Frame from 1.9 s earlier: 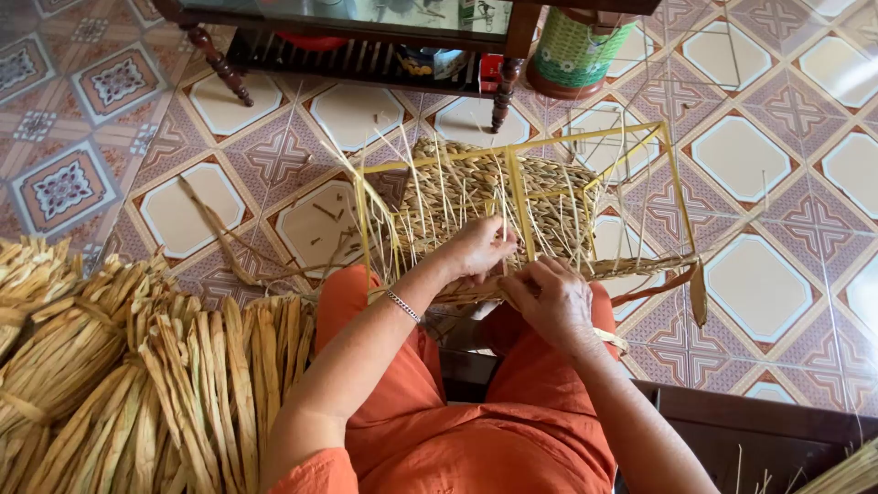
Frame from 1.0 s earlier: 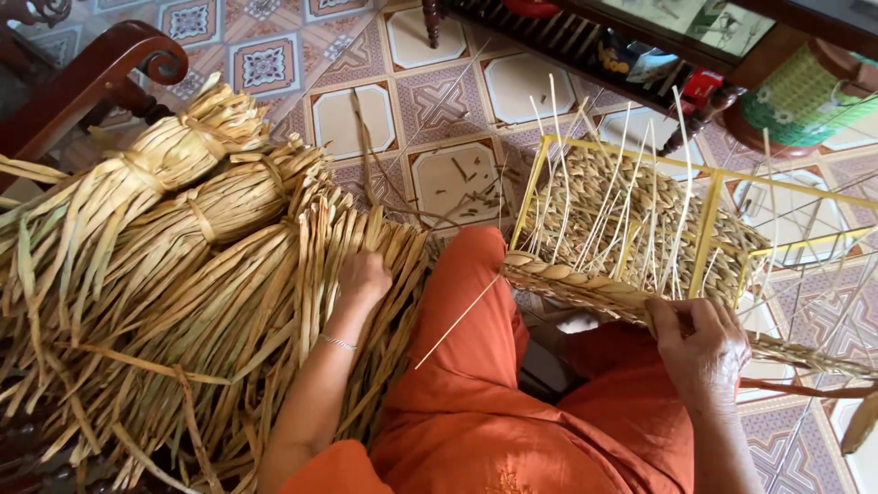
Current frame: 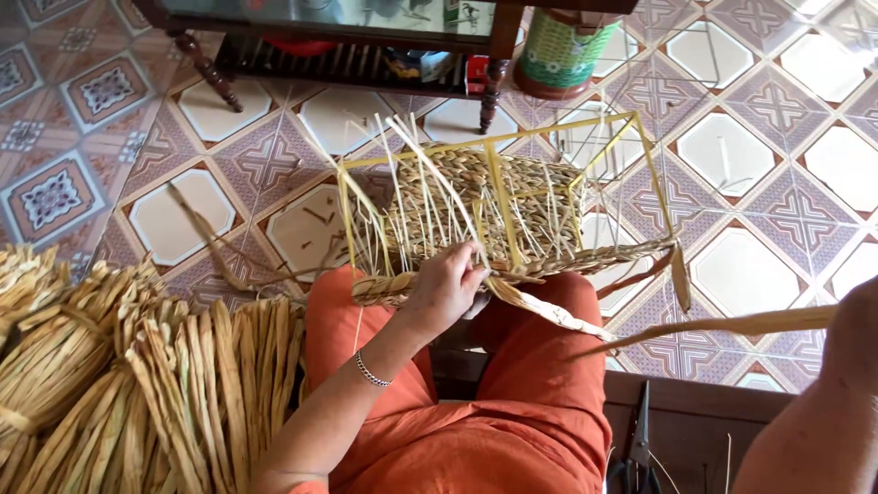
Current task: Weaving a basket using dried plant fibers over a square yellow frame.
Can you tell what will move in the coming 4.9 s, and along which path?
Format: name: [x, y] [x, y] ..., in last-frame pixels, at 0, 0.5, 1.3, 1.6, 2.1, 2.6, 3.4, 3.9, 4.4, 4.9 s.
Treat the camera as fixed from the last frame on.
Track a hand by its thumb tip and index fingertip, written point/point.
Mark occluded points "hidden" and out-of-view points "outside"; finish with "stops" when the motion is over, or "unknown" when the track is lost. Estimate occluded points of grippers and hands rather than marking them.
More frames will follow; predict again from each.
partly woven basket on yellow frame: [491, 209] [500, 206] [497, 203] [499, 209] [500, 209] [493, 215] [497, 206] [504, 207] [496, 208] [489, 191]
long dried fiber strand: [727, 325] [610, 304] [592, 297] [559, 284] [559, 129] [492, 183] [575, 225] [628, 295] [639, 298] [575, 287]
left hand: [485, 271]/[481, 253] [491, 293]/[478, 289] [492, 252]/[485, 217] [500, 264]/[499, 261] [503, 257]/[499, 232] [504, 248]/[499, 248] [506, 281]/[502, 268] [501, 284]/[503, 273] [486, 266]/[502, 270] [449, 238]/[466, 240]
right hand: [867, 269]/[852, 262] [505, 272]/[513, 267] [524, 310]/[541, 294] [564, 307]/[562, 290] [531, 218]/[529, 213] [509, 231]/[498, 225] [586, 278]/[585, 245] [633, 312]/[617, 327] [693, 308]/[688, 297] [615, 315]/[598, 308]

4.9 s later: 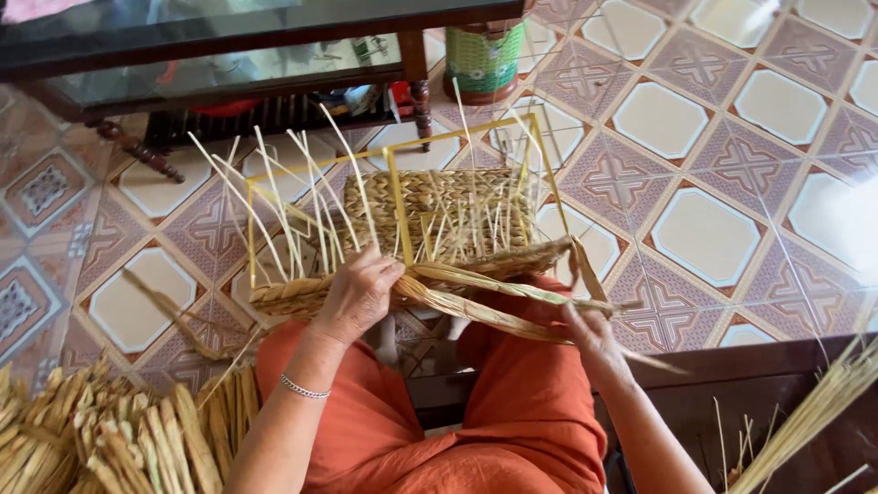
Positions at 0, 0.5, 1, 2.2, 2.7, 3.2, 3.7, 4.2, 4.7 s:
partly woven basket on yellow frame: [412, 217] [420, 231] stops
long dried fiber strand: [521, 290] [580, 304] [585, 305] [617, 301] [577, 299] [541, 340] [527, 365] [557, 323] [568, 243]
left hand: [386, 271]/[404, 268] [419, 293]/[429, 288] [459, 279]/[455, 287] [443, 309]/[434, 301] [444, 287]/[433, 279] [457, 273]/[437, 241] [473, 283]/[464, 291] [465, 284]/[461, 278] [473, 326]/[466, 301]
right hand: [568, 307]/[553, 303] [525, 290]/[529, 281] [505, 307]/[511, 284] [486, 298]/[498, 294] [459, 297]/[481, 300] [474, 309]/[483, 300] [501, 283]/[507, 284] [479, 344]/[496, 326] [486, 281]/[486, 283]

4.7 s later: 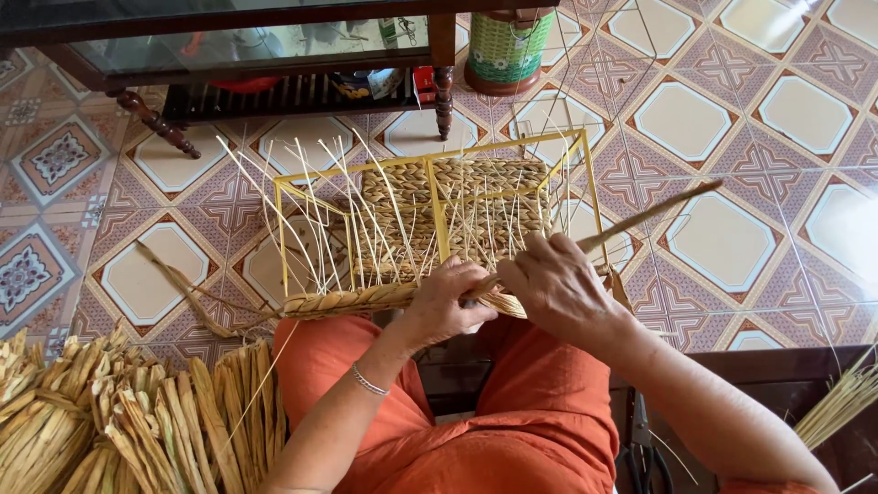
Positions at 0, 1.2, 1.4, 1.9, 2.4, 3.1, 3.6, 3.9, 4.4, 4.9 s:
long dried fiber strand: [597, 240] [570, 322] [573, 322] [610, 351] [692, 235] [652, 261] [537, 362] [544, 366] [578, 283] [600, 258]
left hand: [492, 316]/[487, 291] [490, 255]/[474, 257] [495, 254]/[485, 250] [486, 258]/[485, 249] [496, 306]/[507, 275] [505, 287]/[507, 279] [499, 258]/[493, 257] [503, 259]/[504, 247] [505, 277]/[520, 269] [524, 305]/[519, 284]
right hand: [512, 272]/[512, 274] [508, 288]/[517, 292] [514, 294]/[521, 293] [521, 320]/[537, 310] [531, 274]/[530, 266] [511, 268]/[541, 270] [527, 295]/[528, 311] [523, 319]/[545, 309] [554, 272]/[564, 250] [562, 258]/[564, 258]

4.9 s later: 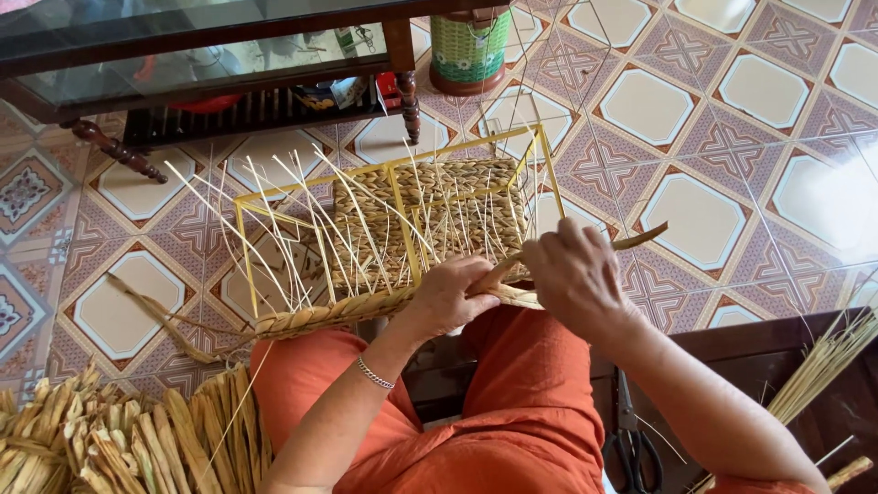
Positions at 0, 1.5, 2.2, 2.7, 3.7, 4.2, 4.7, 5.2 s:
long dried fiber strand: [569, 250] [552, 330] [577, 319] [654, 267] [558, 304] [554, 293] stops
left hand: [500, 302]/[494, 282] [495, 260]/[504, 249] [510, 269]/[511, 266] [525, 302]/[513, 274] [506, 261]/[498, 262] [519, 260]/[523, 255] [519, 258]/[513, 251] [523, 252]/[522, 249]
right hand: [532, 253]/[533, 253] [539, 278]/[533, 255] [532, 317]/[540, 300] [545, 249]/[553, 254] [524, 284]/[532, 294] [541, 262]/[551, 249] [557, 253]/[561, 244] [566, 269]/[569, 261]

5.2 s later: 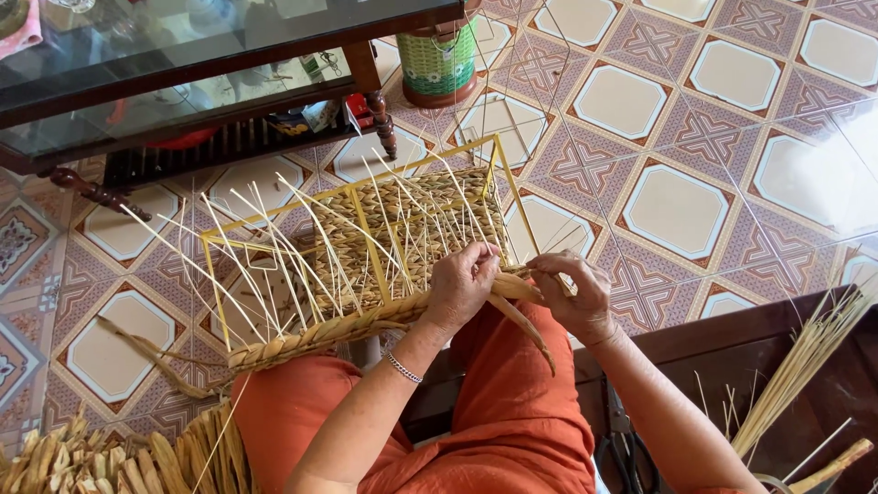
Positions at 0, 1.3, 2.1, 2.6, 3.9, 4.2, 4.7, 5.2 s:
long dried fiber strand: [535, 292] [570, 328] [538, 293] [583, 362] [613, 191] [625, 261] [642, 274] [558, 197]
left hand: [497, 256]/[496, 254] [498, 296]/[493, 282] [498, 284]/[483, 286] [505, 262]/[489, 256] [503, 274]/[498, 277] [504, 261]/[496, 268] [531, 293]/[522, 262] [505, 264]/[503, 266]
right hand: [538, 269]/[540, 261] [519, 261]/[519, 255] [502, 270]/[531, 263] [531, 289]/[543, 288] [519, 277]/[519, 270] [518, 283]/[515, 270] [531, 265]/[535, 249] [530, 264]/[526, 255]

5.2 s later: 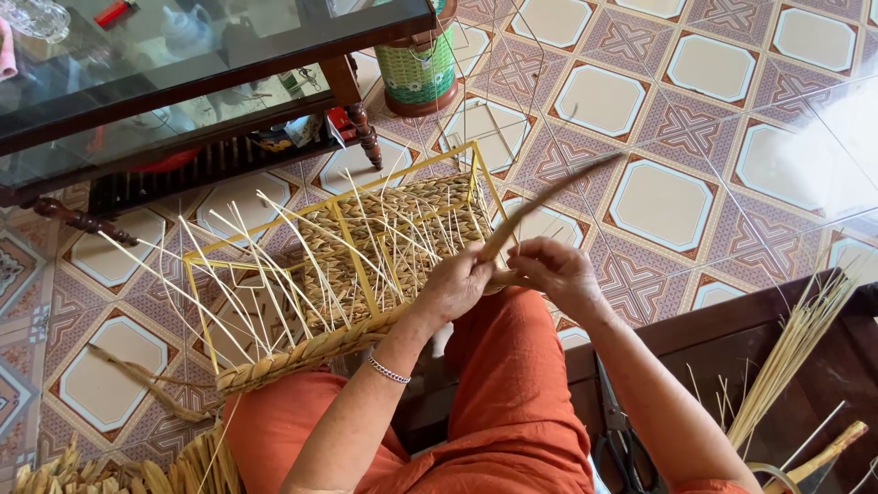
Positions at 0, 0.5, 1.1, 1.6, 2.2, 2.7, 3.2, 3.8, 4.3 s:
long dried fiber strand: [542, 196] [602, 253] [535, 272] [547, 282] [535, 267] [541, 270] [565, 305] [541, 329] [548, 308]
left hand: [493, 265]/[492, 267] [505, 287]/[504, 265] [495, 282]/[489, 288] [502, 259]/[490, 261] [505, 261]/[485, 252] [527, 266]/[520, 247] [511, 252]/[507, 251] [528, 250]/[519, 260] [492, 226]/[481, 240]
right hand: [517, 264]/[514, 255] [503, 288]/[502, 279] [523, 263]/[540, 266] [536, 285]/[548, 282] [538, 255]/[531, 258] [539, 258]/[538, 245] [525, 258]/[516, 241] [554, 259]/[542, 259] [571, 274]/[562, 270]

